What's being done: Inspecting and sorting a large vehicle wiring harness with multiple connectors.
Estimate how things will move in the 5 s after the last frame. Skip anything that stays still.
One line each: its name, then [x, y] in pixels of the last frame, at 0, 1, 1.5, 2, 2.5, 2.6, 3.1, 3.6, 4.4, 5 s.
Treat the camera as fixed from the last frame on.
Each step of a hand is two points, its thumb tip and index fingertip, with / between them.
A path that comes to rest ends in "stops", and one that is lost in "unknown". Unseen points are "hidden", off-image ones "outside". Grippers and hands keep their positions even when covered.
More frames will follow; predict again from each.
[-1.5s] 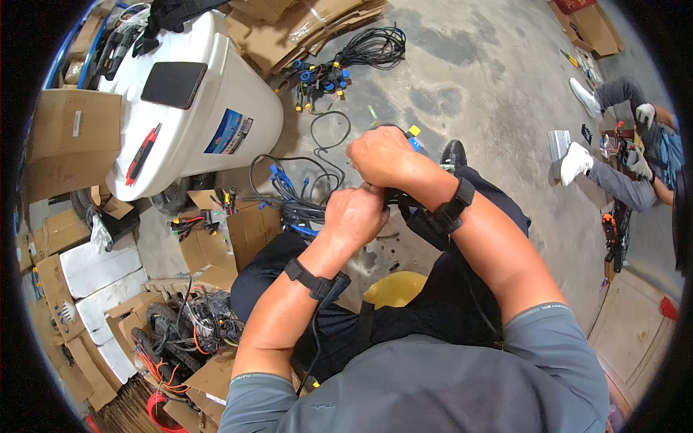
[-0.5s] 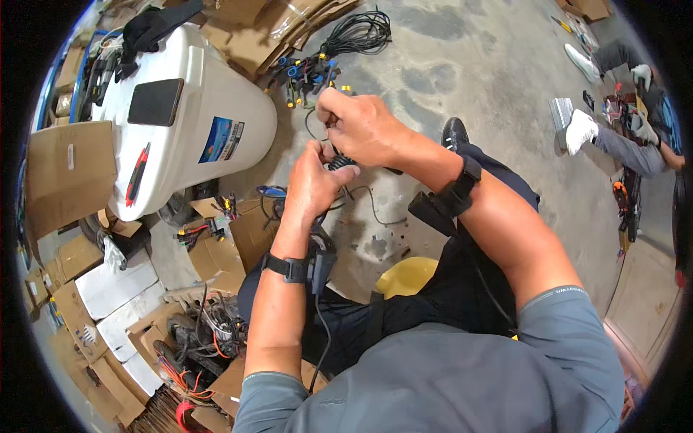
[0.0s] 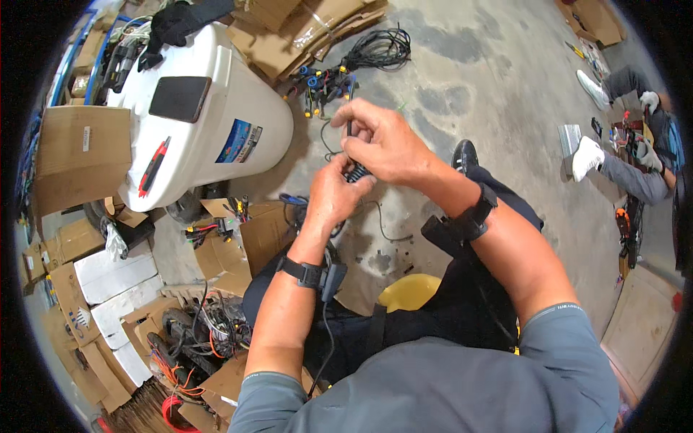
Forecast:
black wiring harness with blue and yellow connectors: [355, 172] [383, 243] [390, 261] [378, 275] [364, 278] [364, 276] [363, 268] [314, 276] [342, 288] [267, 295]
left hand: [373, 182]/[359, 164] [392, 239]/[385, 240] [398, 242]/[391, 240] [399, 258]/[386, 249] [392, 273]/[384, 259] [388, 276]/[381, 263] [369, 275]/[372, 270] [312, 268]/[318, 267] [338, 276]/[344, 277] [249, 296]/[266, 288]
right hand: [355, 140]/[345, 126] [372, 304]/[363, 300] [372, 331]/[367, 326] [403, 327]/[390, 308] [462, 273]/[444, 278] [463, 253]/[447, 258] [432, 214]/[422, 217] [419, 227]/[414, 222] [392, 269]/[387, 259] [401, 237]/[396, 230]

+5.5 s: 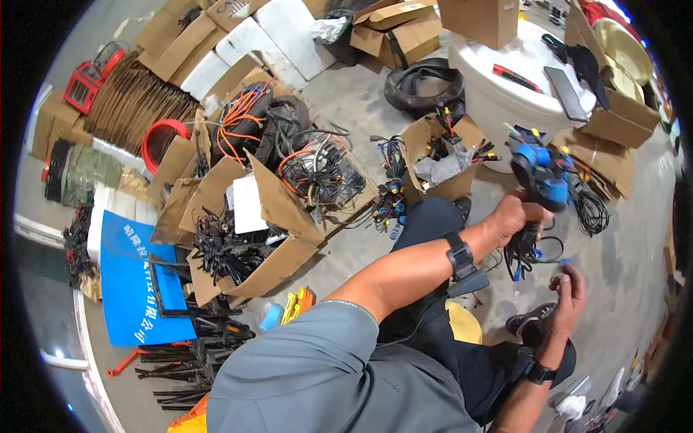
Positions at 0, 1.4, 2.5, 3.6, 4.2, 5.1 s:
black wiring harness with blue and yellow connectors: [533, 211] [584, 228] [550, 231] [553, 254] [550, 235] [557, 247]
left hand: [549, 215]/[546, 214] [590, 232]/[593, 228] [548, 246]/[541, 233] [539, 265]/[548, 244] [541, 246]/[543, 231] [542, 260]/[543, 244]
right hand: [565, 277]/[565, 266] [579, 244]/[577, 236] [566, 265]/[558, 251] [570, 243]/[573, 242] [568, 245]/[569, 243] [587, 223]/[572, 231]

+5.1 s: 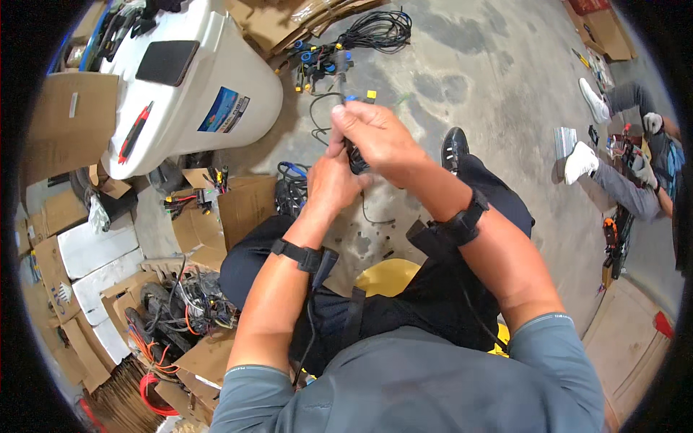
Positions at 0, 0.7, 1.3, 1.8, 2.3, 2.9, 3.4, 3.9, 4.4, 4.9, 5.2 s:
black wiring harness with blue and yellow connectors: [354, 157] [374, 148] [371, 153] [350, 139] [339, 135] [310, 148] [314, 153] [349, 157] [321, 142] [363, 172] [378, 179]
left hand: [366, 171]/[351, 154] [366, 165]/[352, 162] [385, 155]/[380, 154] [362, 170]/[358, 155] [333, 124]/[337, 130] [318, 156]/[317, 129] [326, 166]/[335, 133] [371, 184]/[368, 142] [340, 158]/[328, 138] [369, 187]/[355, 171] [370, 191]/[367, 172]
right hand: [334, 112]/[335, 139] [295, 218]/[311, 211] [296, 223]/[298, 211] [286, 212]/[306, 198] [327, 221]/[338, 207] [378, 119]/[364, 146] [363, 107]/[352, 125] [353, 155]/[340, 138] [360, 232]/[361, 221] [353, 159]/[351, 150] [365, 159]/[369, 144]

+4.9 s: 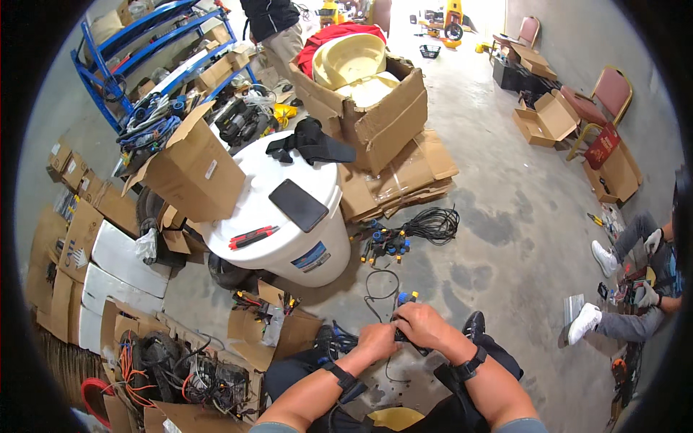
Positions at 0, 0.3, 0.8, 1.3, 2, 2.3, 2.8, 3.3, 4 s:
black wiring harness with blue and yellow connectors: [400, 334] [409, 342] [410, 338] [411, 338] [402, 332] [394, 333] [396, 326] [396, 323] [404, 317]
left hand: [401, 347]/[392, 333] [400, 350]/[402, 336] [399, 349]/[406, 335] [401, 348]/[403, 331] [402, 346]/[396, 326] [397, 343]/[393, 332] [400, 342]/[393, 328] [400, 336]/[390, 326] [406, 343]/[406, 333]
right hand: [398, 324]/[397, 317] [404, 326]/[409, 316] [412, 330]/[409, 321] [412, 320]/[413, 316] [412, 320]/[413, 319] [402, 332]/[402, 329] [403, 317]/[395, 311] [392, 302]/[388, 302] [373, 299]/[372, 303]

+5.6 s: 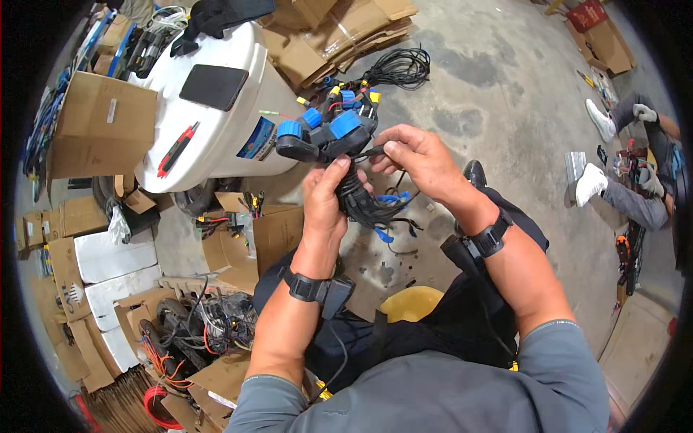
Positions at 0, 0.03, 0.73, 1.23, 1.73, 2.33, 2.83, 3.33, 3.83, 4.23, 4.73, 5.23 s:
black wiring harness with blue and yellow connectors: [346, 175] [346, 175] [344, 184] [347, 188] [345, 183] [353, 187] [344, 185] [310, 186] [256, 206] [305, 199] [357, 243] [371, 252]
left hand: [343, 158]/[353, 164] [342, 158]/[353, 163] [343, 165]/[352, 167] [353, 167]/[356, 162] [353, 169]/[353, 161] [361, 167]/[358, 165] [347, 166]/[349, 165] [309, 164]/[309, 160] [231, 202]/[254, 164] [324, 201]/[314, 192] [372, 239]/[363, 231] [358, 252]/[363, 246]
right hand: [388, 145]/[376, 146] [387, 145]/[374, 146] [371, 158]/[371, 163] [371, 150]/[373, 160] [368, 165]/[369, 165] [387, 145]/[391, 143] [370, 175]/[369, 168] [412, 124]/[409, 120] [417, 139]/[414, 130] [424, 138]/[420, 128] [404, 271]/[402, 260] [385, 262]/[389, 240]

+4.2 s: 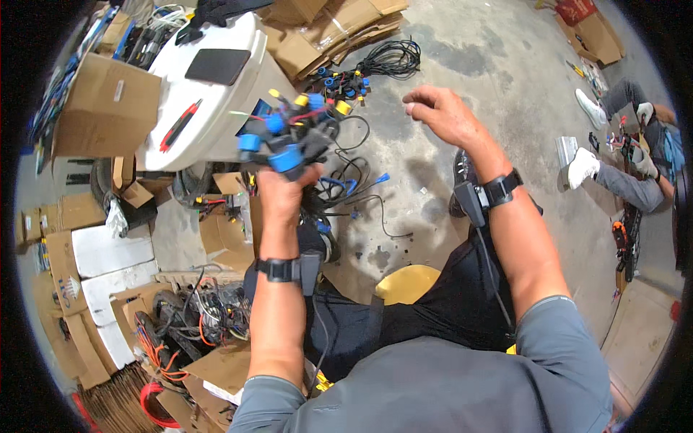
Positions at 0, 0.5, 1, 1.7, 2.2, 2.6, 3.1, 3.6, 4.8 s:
black wiring harness with blue and yellow connectors: [301, 168] [352, 219] [366, 224] [414, 205] [422, 194] [422, 198] [428, 203] [425, 202] [415, 204]
left hand: [319, 169]/[310, 162] [367, 214]/[358, 207] [353, 223]/[358, 218] [346, 237]/[348, 234] [331, 233]/[334, 235] [336, 232]/[338, 231] [341, 229]/[341, 227] [343, 234]/[340, 224] [353, 231]/[349, 223]
right hand: [413, 111]/[410, 103] [399, 242]/[397, 232] [379, 233]/[384, 214] [404, 198]/[402, 197] [416, 190]/[410, 186] [417, 205]/[409, 193] [423, 201]/[413, 191] [420, 199]/[412, 190] [404, 199]/[403, 193]

